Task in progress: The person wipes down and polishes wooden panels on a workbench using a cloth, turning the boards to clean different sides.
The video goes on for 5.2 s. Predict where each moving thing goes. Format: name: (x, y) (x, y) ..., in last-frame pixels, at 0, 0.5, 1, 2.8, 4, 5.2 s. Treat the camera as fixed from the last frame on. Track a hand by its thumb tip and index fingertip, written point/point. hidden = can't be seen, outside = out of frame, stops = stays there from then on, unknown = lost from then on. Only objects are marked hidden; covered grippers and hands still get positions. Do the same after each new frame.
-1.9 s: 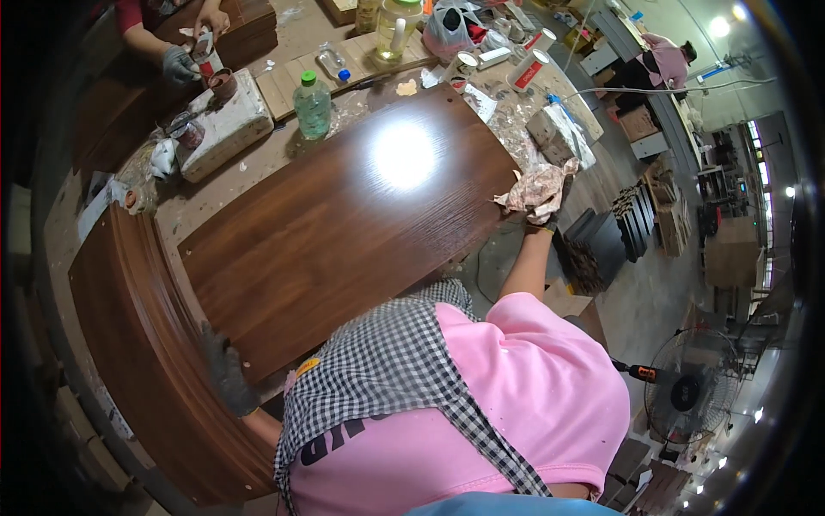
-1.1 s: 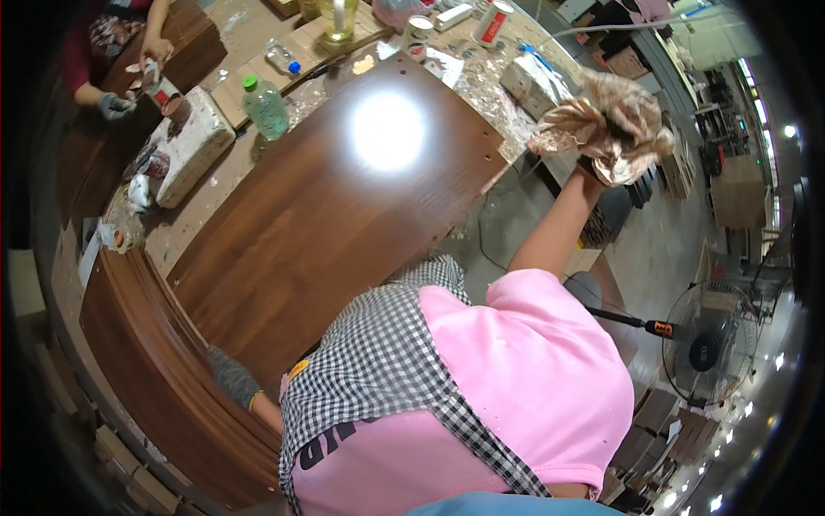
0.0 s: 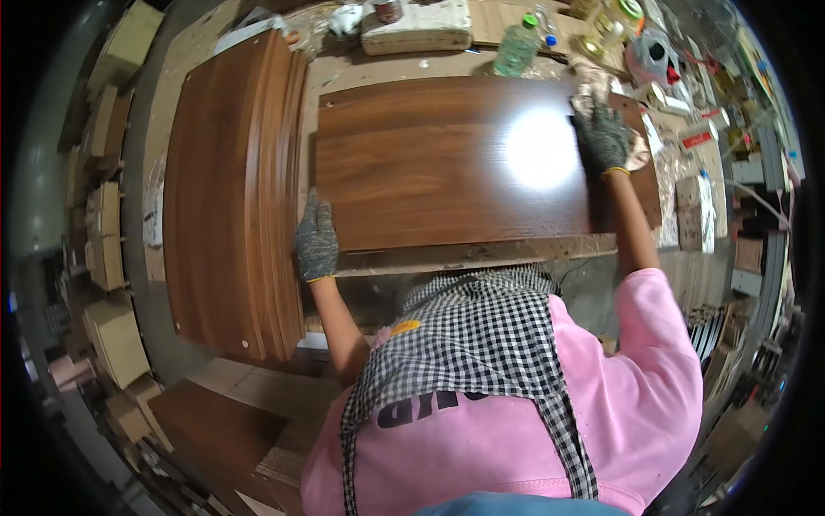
stained beige cloth: (603, 114) (348, 178) (533, 271) (304, 220) (484, 136) (524, 130)
left hand: (326, 201)/(316, 186) (310, 208)/(296, 196) (338, 197)/(340, 185) (262, 372)/(254, 361) (171, 169)/(166, 186) (172, 165)/(170, 169)
right hand: (587, 121)/(600, 100) (344, 219)/(325, 207) (554, 265)/(545, 264) (268, 214)/(282, 217) (518, 129)/(520, 102) (476, 152)/(467, 133)

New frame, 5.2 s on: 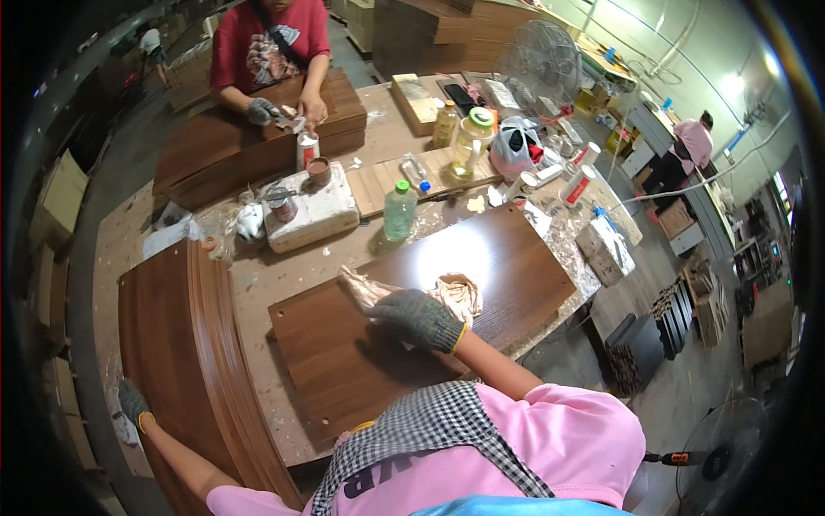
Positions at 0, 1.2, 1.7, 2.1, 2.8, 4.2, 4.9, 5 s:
stained beige cloth: (419, 295) (411, 310) (411, 310) (411, 310) (411, 310) (411, 310) (395, 307) (400, 314)
left hand: (124, 378)/(122, 381) (124, 377)/(122, 382) (123, 381)/(122, 386) (126, 379)/(124, 383) (122, 381)/(119, 385) (230, 311)/(217, 300) (308, 315)/(283, 301) (350, 319)/(335, 296)
right hand: (389, 330)/(376, 317) (436, 264)/(436, 261) (442, 248)/(442, 245) (444, 232)/(441, 228) (464, 243)/(458, 237) (449, 261)/(455, 249) (416, 334)/(410, 314) (421, 333)/(414, 314)

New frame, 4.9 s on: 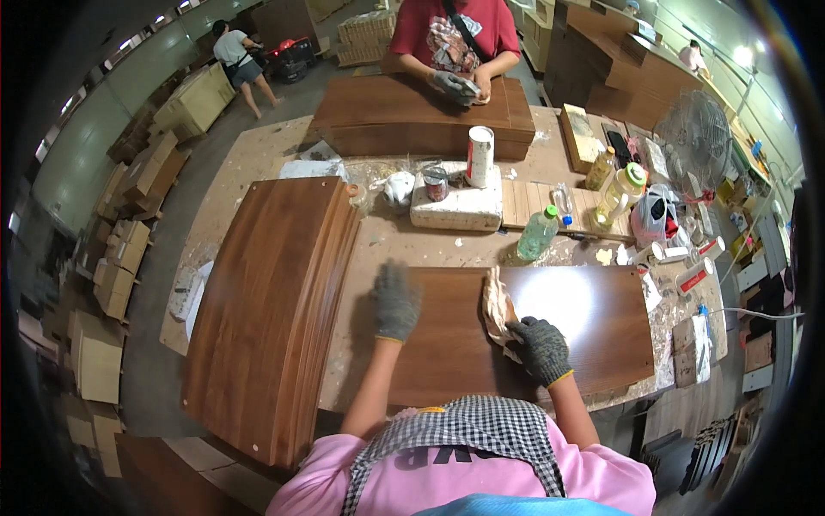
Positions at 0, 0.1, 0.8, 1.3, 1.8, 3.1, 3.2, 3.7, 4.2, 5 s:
stained beige cloth: (503, 316) (506, 323) (505, 346) (649, 336) hidden (546, 212) (592, 221) (604, 273) (595, 239) (622, 353)
green plastic bottle with green cap: (538, 233) (538, 233) (538, 233) (538, 233) (538, 233) (531, 238) (551, 222) (591, 233) (564, 244) (564, 244)
left hand: (419, 290)/(403, 268) (457, 310)/(453, 283) (465, 268)/(460, 257) (467, 270)/(460, 267) (465, 270)/(463, 263) (410, 299)/(403, 283) (378, 322)/(369, 309) (377, 362)/(364, 348) (380, 356)/(370, 344) (373, 336)/(369, 336)
right hand: (507, 349)/(511, 329) (513, 349)/(516, 329) (472, 363)/(472, 335) (631, 336)/(646, 320) (662, 331)/(665, 332) (543, 217)/(553, 197) (580, 212)/(587, 200) (615, 237)/(610, 237) (583, 244)/(592, 232) (611, 356)/(625, 339)

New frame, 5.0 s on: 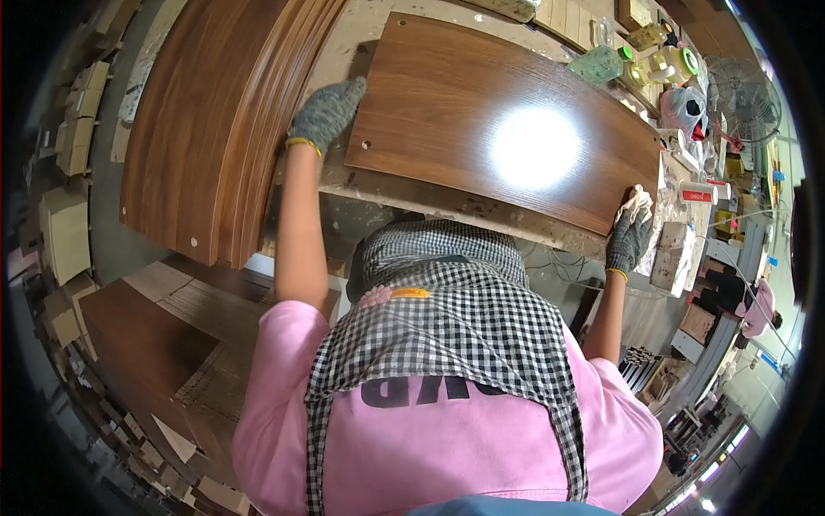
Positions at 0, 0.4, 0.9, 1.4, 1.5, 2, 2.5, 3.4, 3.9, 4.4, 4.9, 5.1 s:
stained beige cloth: (634, 209) (375, 149) (598, 216) (649, 208) (615, 161) (568, 117) stops
small white sandpaper piece: hidden hidden hidden hidden hidden (654, 171) (672, 196) (642, 270) (628, 258) (471, 213) (375, 183) (328, 209)
left hand: (361, 84)/(355, 89) (374, 93)/(358, 93) (386, 83)/(354, 64) (412, 77)/(395, 48) (451, 69)/(443, 42) (506, 49)/(496, 47) (508, 52)/(508, 47) (522, 57)/(517, 50) (413, 48)/(411, 14) (403, 72)/(398, 24) (416, 82)/(402, 28) (421, 83)/(406, 28)
right hand: (619, 207)/(636, 198) (343, 190)/(332, 173) (586, 220)/(601, 208) (668, 214)/(668, 205) (643, 167)/(641, 152) (645, 169)/(653, 171) (678, 208)/(672, 199) (628, 273)/(645, 272) (613, 269)/(633, 264) (483, 247)/(488, 219) (387, 214)/(381, 187) (342, 226)/(336, 206)

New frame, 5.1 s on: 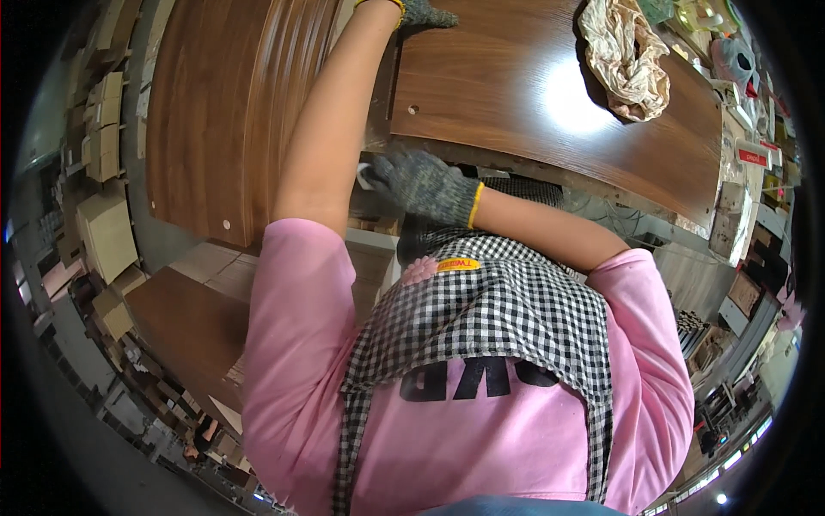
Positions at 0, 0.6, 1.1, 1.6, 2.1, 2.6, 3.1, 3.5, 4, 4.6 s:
stained beige cloth: (624, 59) (624, 59) (622, 46) (535, 84) (535, 84) (535, 84) (535, 84) (567, 99) (706, 118) (663, 79)
small white sandpaper piece: (366, 174) (408, 161) (631, 17) outside (662, 38) (696, 77) (717, 106) hidden hidden hidden
left hand: (449, 24)/outside (382, 17)/outside (458, 15)/outside (488, 25)/outside (473, 21)/outside (465, 20)/outside (455, 18)/(406, 0) (500, 39)/(500, 26) (408, 39)/(368, 36) (419, 44)/(390, 28)
right hand: (384, 191)/(375, 169) (440, 185)/(421, 149) (623, 36)/(628, 17) (600, 0)/outside outside (586, 1)/outside (717, 109)/(719, 109) (582, 91)/(574, 58) (705, 83)/(703, 83) (640, 72)/(668, 54)

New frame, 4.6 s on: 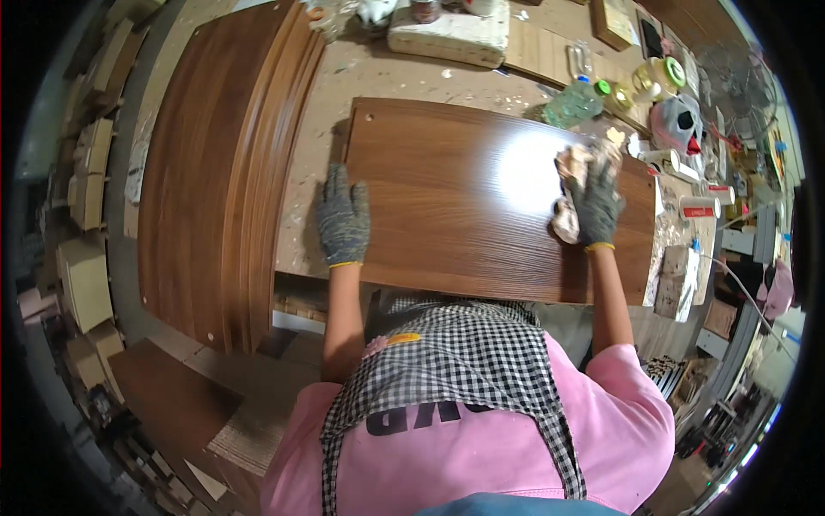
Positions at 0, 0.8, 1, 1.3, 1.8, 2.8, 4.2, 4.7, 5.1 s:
stained beige cloth: (584, 184) (461, 141) (380, 150) (613, 264) (621, 295) (650, 294) (374, 265) (408, 245) (625, 236)
left hand: (358, 188)/(336, 170) (359, 187)/(342, 166) (346, 186)/(340, 177) (326, 181)/(317, 163) (336, 174)/(323, 160) (347, 183)/(322, 159) (358, 179)/(327, 169) (357, 172)/(336, 160) (340, 180)/(334, 165)
right hand: (563, 180)/(594, 154) (421, 145)/(433, 120) (363, 186)/(362, 159) (594, 266)/(602, 251) (623, 299)/(636, 295) (657, 292)/(660, 281) (386, 280)/(361, 260) (376, 275)/(372, 256) (612, 223)/(631, 211)

